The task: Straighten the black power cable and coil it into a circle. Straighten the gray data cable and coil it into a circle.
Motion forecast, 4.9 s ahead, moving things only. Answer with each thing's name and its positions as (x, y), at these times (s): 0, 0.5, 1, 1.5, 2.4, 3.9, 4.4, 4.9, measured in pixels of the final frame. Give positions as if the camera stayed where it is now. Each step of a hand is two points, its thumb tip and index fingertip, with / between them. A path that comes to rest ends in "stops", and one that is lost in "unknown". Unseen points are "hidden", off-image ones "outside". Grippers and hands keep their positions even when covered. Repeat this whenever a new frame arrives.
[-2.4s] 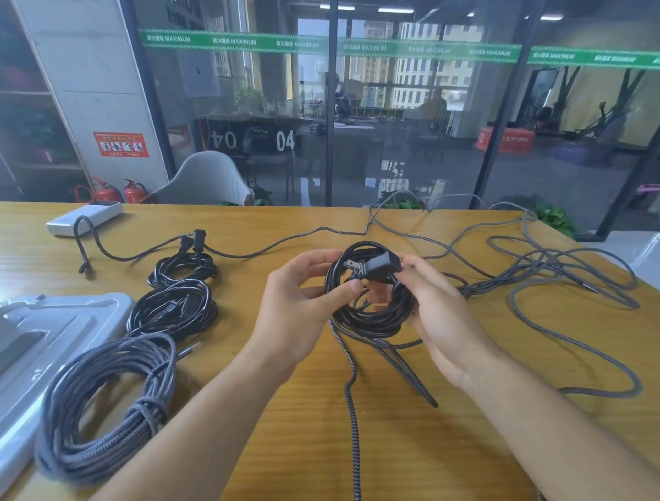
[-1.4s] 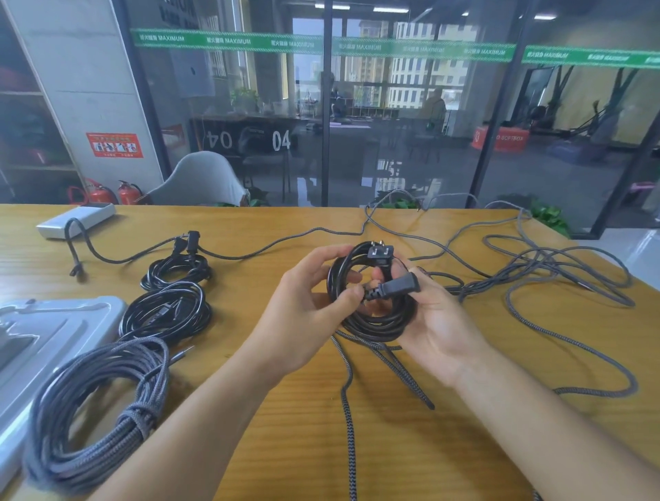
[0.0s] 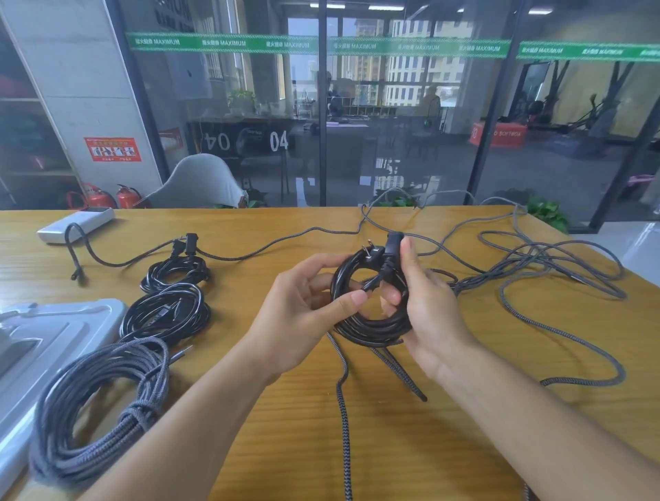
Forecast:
black power cable: (371, 295) (358, 305) (296, 279) (263, 279) (247, 271) stops
gray braided data cable: (489, 275) (489, 275) (489, 275) (489, 275) (489, 275) (439, 283) (435, 285) (441, 288)
left hand: (360, 297)/(355, 264) (358, 277)/(354, 272) (293, 250)/(296, 250) (257, 264)/(252, 259) (247, 282)/(223, 255) (286, 321)/(301, 277) (290, 316)/(306, 279) (328, 317)/(327, 289)
right hand: (406, 237)/(370, 267) (385, 251)/(351, 278) (328, 284)/(331, 245) (286, 283)/(288, 254) (254, 279)/(269, 254) (399, 280)/(385, 274) (403, 283)/(390, 271) (434, 272)/(432, 250)

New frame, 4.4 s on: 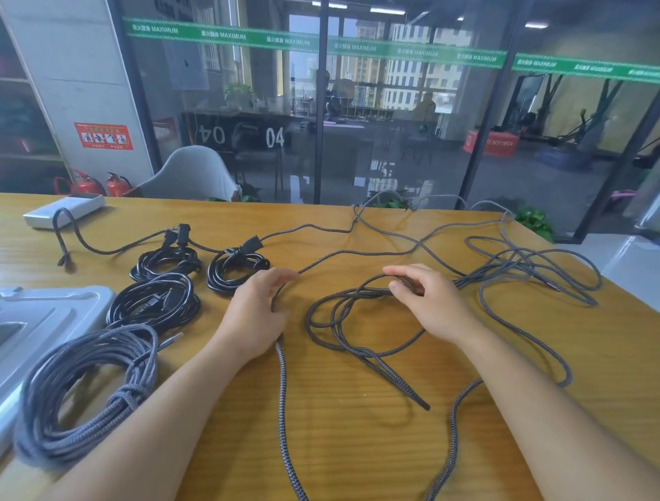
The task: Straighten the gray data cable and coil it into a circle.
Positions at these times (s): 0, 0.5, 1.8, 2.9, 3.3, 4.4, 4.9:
gray braided data cable: (423, 284) (428, 288) (413, 278) (376, 252) (380, 247) (393, 293) (364, 288)
left hand: (280, 310)/(297, 274) (318, 312)/(318, 284) (317, 291)/(314, 286) (249, 262)/(232, 240) (252, 263)/(235, 240) (315, 294)/(327, 267) (281, 246)/(294, 251)
right hand: (393, 282)/(380, 269) (422, 272)/(422, 251) (380, 283)/(353, 272) (286, 232)/(275, 215) (311, 210)/(314, 225) (352, 255)/(341, 268) (360, 267)/(350, 255)

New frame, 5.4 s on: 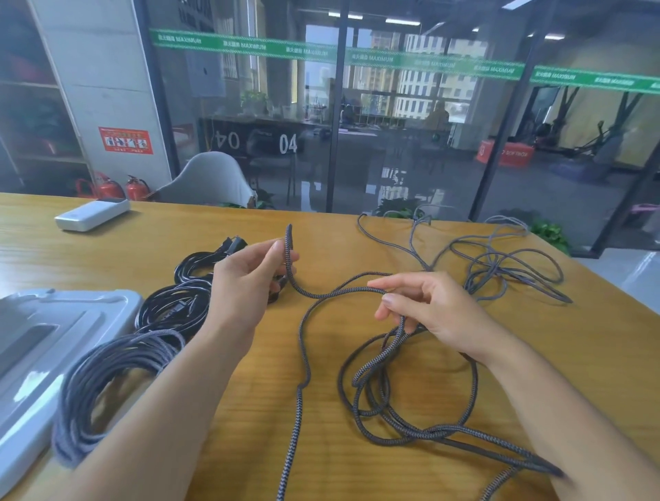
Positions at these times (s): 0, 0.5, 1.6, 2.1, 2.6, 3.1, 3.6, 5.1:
gray braided data cable: (392, 315) (401, 311) (368, 312) (360, 303) (385, 314) (374, 319) (355, 297) (368, 297)
left hand: (274, 240)/(292, 245) (345, 293)/(350, 290) (315, 242)/(369, 270) (325, 240)/(339, 301) (340, 259)/(352, 324) (339, 257)/(385, 303) (329, 249)/(370, 280) (353, 264)/(330, 307)
right hand: (386, 296)/(368, 283) (389, 266)/(363, 270) (330, 326)/(333, 323) (346, 312)/(351, 298) (406, 258)/(407, 289) (376, 270)/(354, 291) (345, 292)/(354, 336) (393, 257)/(379, 274)

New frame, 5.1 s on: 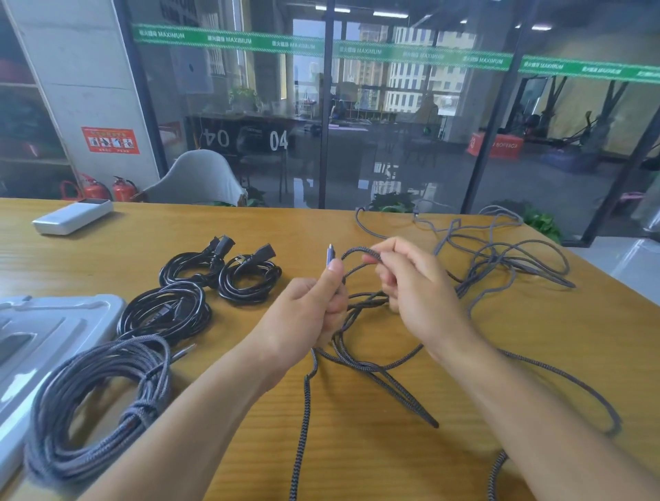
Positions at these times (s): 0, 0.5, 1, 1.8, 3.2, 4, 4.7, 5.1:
gray braided data cable: (356, 294) (333, 305) (315, 293) (329, 292) (336, 296) (310, 297) (339, 289) (365, 294)
left hand: (341, 260)/(318, 305) (323, 251)/(315, 303) (271, 228)/(300, 269) (285, 225)/(269, 267) (334, 254)/(336, 306) (290, 227)/(298, 263) (312, 244)/(290, 283) (361, 281)/(336, 315)
right hand: (384, 251)/(370, 269) (340, 284)/(334, 271) (336, 303)/(333, 329) (341, 330)/(380, 344) (343, 289)/(328, 281) (326, 324)/(323, 351) (397, 279)/(407, 288) (409, 232)/(434, 267)

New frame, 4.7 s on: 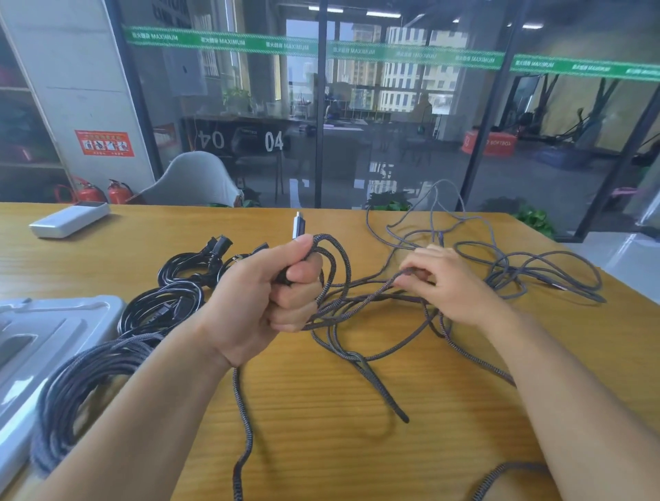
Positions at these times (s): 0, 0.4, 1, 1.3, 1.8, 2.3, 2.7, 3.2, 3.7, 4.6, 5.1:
gray braided data cable: (335, 284) (361, 288) (340, 281) (337, 279) (335, 274) (313, 267) (292, 275) (292, 279) (328, 276) (364, 291) (359, 286)
left hand: (309, 240)/(288, 278) (357, 276)/(332, 309) (336, 236)/(338, 304) (334, 239)/(372, 303) (323, 232)/(325, 293) (283, 219)/(325, 282) (278, 223)/(292, 263) (282, 219)/(292, 258) (299, 224)/(293, 274) (358, 267)/(343, 311) (359, 271)/(353, 319)
right hand: (392, 275)/(402, 283) (403, 228)/(428, 262) (350, 260)/(331, 240) (340, 273)/(331, 261) (362, 252)/(355, 271) (338, 282)/(338, 295) (319, 298)/(307, 310) (311, 327)/(318, 367) (364, 313)/(392, 318) (380, 262)/(410, 279) (401, 253)/(387, 272)

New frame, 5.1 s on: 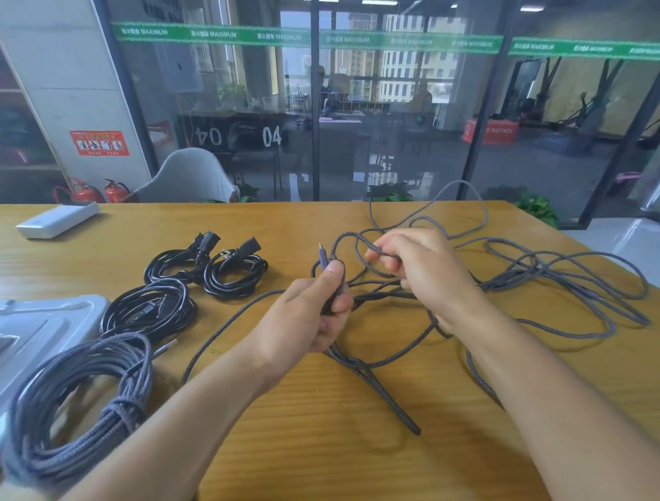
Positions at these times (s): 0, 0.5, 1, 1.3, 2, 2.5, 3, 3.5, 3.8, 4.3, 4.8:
gray braided data cable: (343, 279) (314, 272) (292, 274) (273, 268) (304, 263) (306, 261) (320, 263) (349, 276) (344, 274) (307, 256) (295, 257)
left hand: (341, 263)/(335, 313) (309, 247)/(315, 303) (290, 238)/(301, 292) (267, 229)/(280, 272) (280, 220)/(277, 266) (278, 220)/(263, 269) (302, 235)/(279, 287) (345, 274)/(313, 321) (356, 282)/(313, 327) (322, 253)/(305, 303) (315, 244)/(304, 295)
right hand: (387, 244)/(373, 263) (330, 268)/(314, 279) (312, 280)/(291, 258) (308, 286)/(284, 265) (289, 334)/(341, 350) (330, 315)/(338, 318) (367, 283)/(383, 300) (365, 243)/(409, 268) (368, 232)/(392, 267) (345, 264)/(326, 240) (337, 271)/(315, 233)

